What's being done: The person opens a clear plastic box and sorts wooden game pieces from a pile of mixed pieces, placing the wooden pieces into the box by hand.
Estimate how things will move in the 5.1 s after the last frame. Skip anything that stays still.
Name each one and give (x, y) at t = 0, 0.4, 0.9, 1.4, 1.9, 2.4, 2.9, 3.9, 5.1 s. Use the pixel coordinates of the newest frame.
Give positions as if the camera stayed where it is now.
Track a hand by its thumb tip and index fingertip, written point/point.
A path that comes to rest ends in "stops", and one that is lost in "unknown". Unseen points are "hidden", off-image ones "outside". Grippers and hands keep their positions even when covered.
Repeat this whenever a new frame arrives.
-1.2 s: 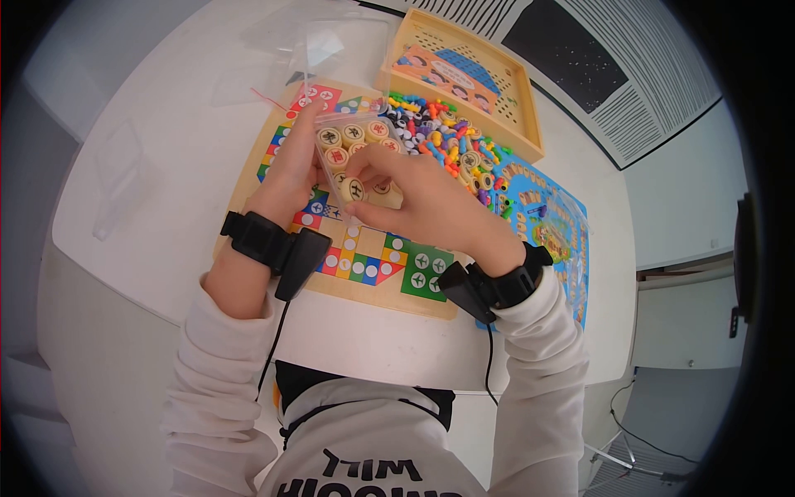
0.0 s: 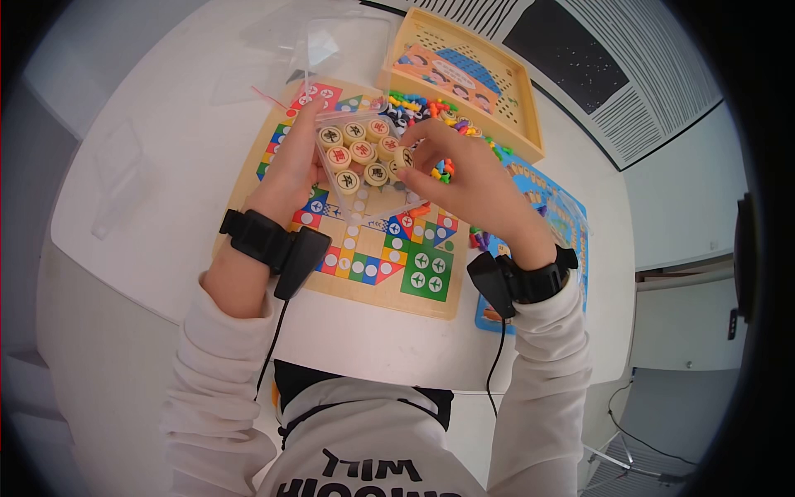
round wooden piece with black character: hidden hidden hidden (483, 160) (455, 143) (379, 170) (353, 184) (383, 168) (378, 170)
right hand: (404, 177)/(410, 150) (404, 181)/(403, 159) (480, 157)/(477, 143) (465, 164)/(472, 159) (457, 147)/(466, 141) (383, 176)/(388, 159) (361, 183)/(361, 174) (386, 182)/(390, 171) (479, 181)/(483, 169)

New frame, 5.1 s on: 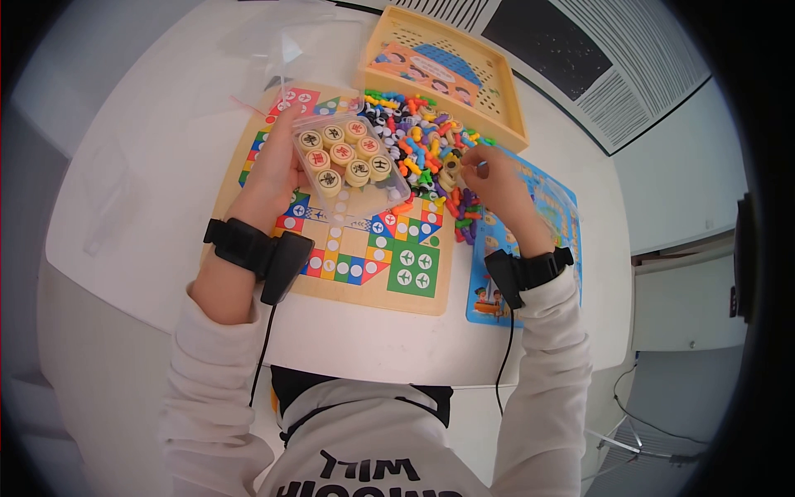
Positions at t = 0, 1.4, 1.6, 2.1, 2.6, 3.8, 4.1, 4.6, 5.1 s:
round wooden piece with red character: (482, 170) (388, 191) (388, 191) (387, 191) hidden hidden hidden hidden hidden
round wooden piece with black character: (447, 179) (445, 179) (445, 177) (409, 177) (391, 188) hidden hidden (390, 190) hidden
round wooden piece with black character: hidden hidden hidden (454, 187) (449, 182) (383, 192) (368, 202) (368, 201) hidden
round wooden piece with red character: hidden hidden hidden hidden hidden hidden hidden (453, 161) (373, 199)
right hand: (462, 174)/(465, 162) (444, 181)/(449, 175) (449, 177)/(454, 171) (415, 181)/(419, 168) (451, 171)/(455, 166) (394, 184)/(396, 176) (387, 189)/(391, 180) (453, 173)/(458, 168) (382, 197)/(386, 192)

